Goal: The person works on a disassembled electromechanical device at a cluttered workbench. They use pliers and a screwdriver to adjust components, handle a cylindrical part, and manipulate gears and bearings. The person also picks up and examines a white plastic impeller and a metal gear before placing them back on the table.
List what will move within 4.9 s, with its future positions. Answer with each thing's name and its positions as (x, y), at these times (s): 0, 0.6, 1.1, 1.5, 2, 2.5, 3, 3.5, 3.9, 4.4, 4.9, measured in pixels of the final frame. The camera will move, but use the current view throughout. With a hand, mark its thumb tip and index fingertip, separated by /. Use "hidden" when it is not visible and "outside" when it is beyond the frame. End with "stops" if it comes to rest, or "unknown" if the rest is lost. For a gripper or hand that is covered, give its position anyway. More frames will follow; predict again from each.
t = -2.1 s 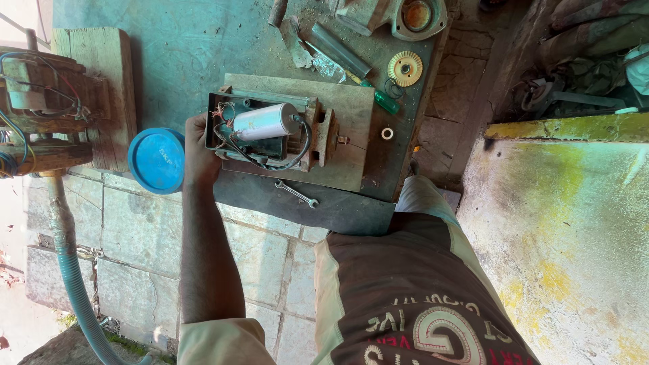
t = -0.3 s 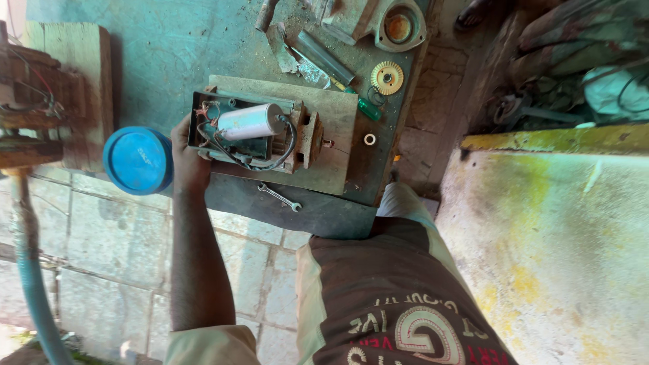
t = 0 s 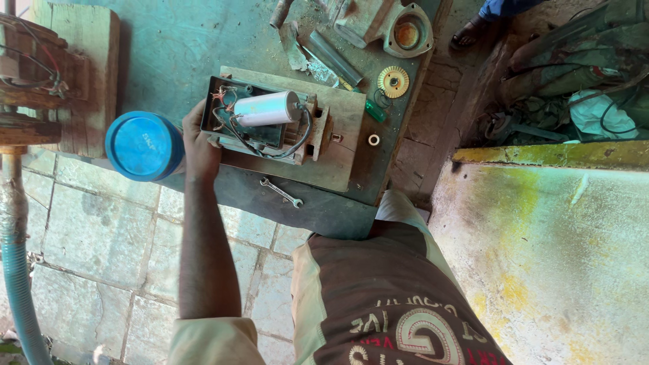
electric pump motor with capacitor: (262, 122) (261, 120) (261, 124) (261, 134) (260, 137) (261, 128) (261, 126) (260, 126) (260, 124) stops
left hand: (220, 108)/(225, 91) (215, 107)/(226, 105) (206, 104)/(223, 119) (208, 133)/(216, 112) (192, 154)/(195, 125) (198, 115)/(212, 99) (204, 109)/(217, 100) (213, 122)/(213, 95) (216, 126)/(214, 98) (211, 118)/(211, 100) (210, 116)/(210, 101)

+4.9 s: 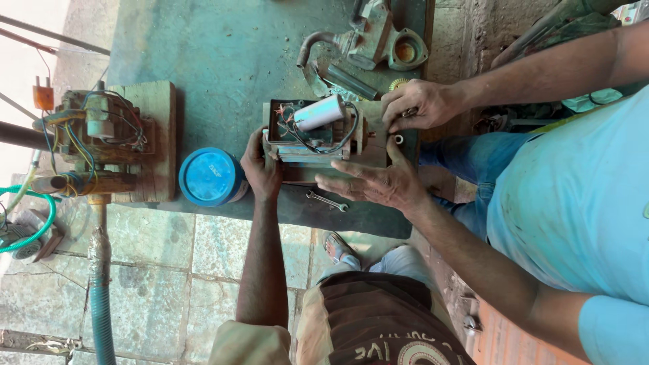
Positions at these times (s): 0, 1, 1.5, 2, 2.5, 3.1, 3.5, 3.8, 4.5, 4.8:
right hand: (355, 160)/(325, 172) (370, 138)/(326, 155) (347, 148)/(330, 162) (351, 147)/(329, 147) (358, 144)/(329, 151) (366, 145)/(328, 150) (376, 154)/(325, 155) (367, 165)/(327, 192) (381, 161)/(371, 169) (347, 169)/(330, 165)

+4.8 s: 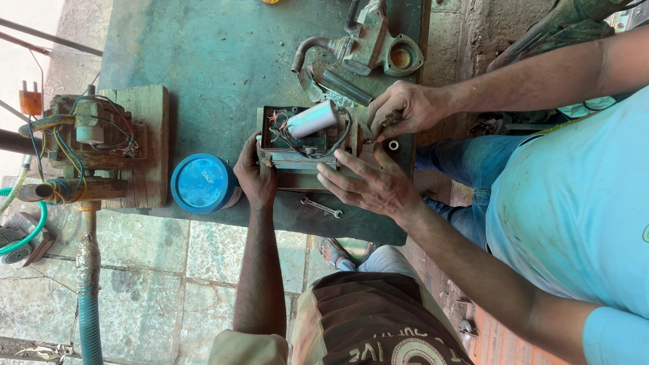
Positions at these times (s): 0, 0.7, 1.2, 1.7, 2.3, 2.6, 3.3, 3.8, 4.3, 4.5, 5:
right hand: (341, 176)/(324, 172) (347, 161)/(328, 161) (380, 143)/(328, 159) (375, 147)/(327, 162) (374, 147)/(331, 159) (379, 148)/(331, 161) (372, 147)/(331, 160) (373, 148)/(332, 159) stops

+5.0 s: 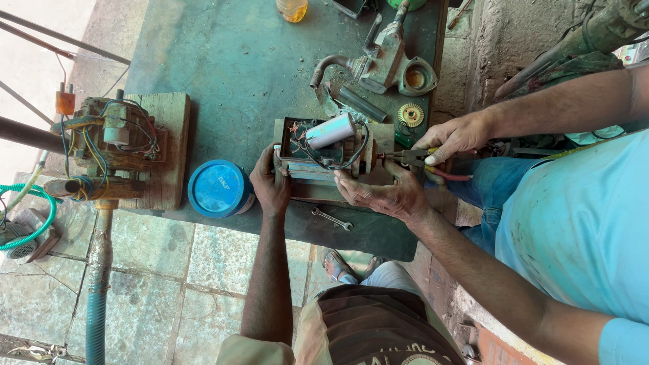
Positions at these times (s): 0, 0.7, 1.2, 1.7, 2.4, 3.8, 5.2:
left hand: (285, 151)/(278, 140) (283, 149)/(279, 138) (281, 150)/(278, 139) (281, 150)/(278, 139) (281, 151)/(278, 141) (282, 150)/(273, 139) (272, 144)/(280, 139)
right hand: (391, 160)/(347, 172) (364, 172)/(343, 173) (364, 170)/(342, 172) (393, 159)/(344, 170) (371, 166)/(345, 173) (413, 172)/(416, 171) (451, 121)/(454, 121)

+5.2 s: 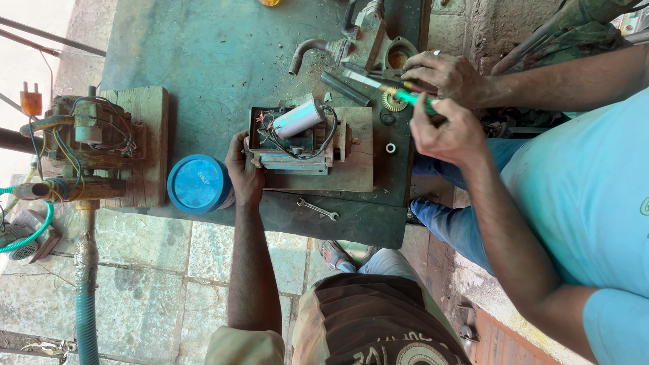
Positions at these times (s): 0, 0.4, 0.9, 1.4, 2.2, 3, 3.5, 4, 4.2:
right hand: (431, 104)/(436, 103) (475, 141)/(473, 136) (434, 147)/(433, 150) (472, 102)/(443, 123) (387, 100)/(406, 118) (427, 105)/(434, 123) (422, 108)/(422, 128) (446, 107)/(432, 128) (423, 109)/(413, 129)

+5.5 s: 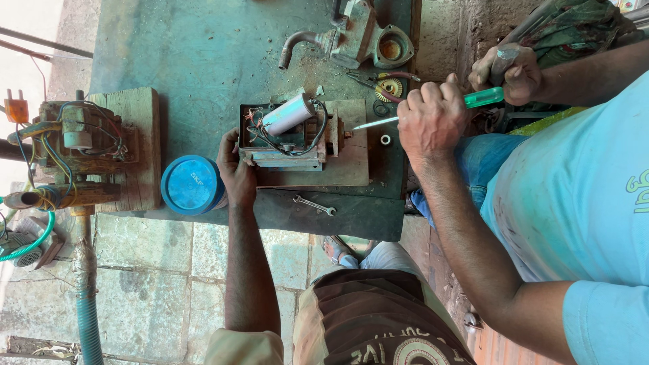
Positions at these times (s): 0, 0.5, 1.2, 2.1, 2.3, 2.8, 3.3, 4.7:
left hand: (250, 144)/(243, 126) (251, 151)/(250, 131) (243, 132)/(249, 129) (249, 137)/(247, 127) (245, 134)/(247, 131) (239, 131)/(247, 132) (234, 126)/(254, 140) (222, 142)/(237, 147)
right hand: (427, 93)/(417, 114) (400, 90)/(395, 108) (349, 88)/(327, 84) (444, 183)/(448, 186) (443, 171)/(453, 173) (407, 186)/(407, 182) (434, 127)/(430, 123) (515, 133)/(513, 116)

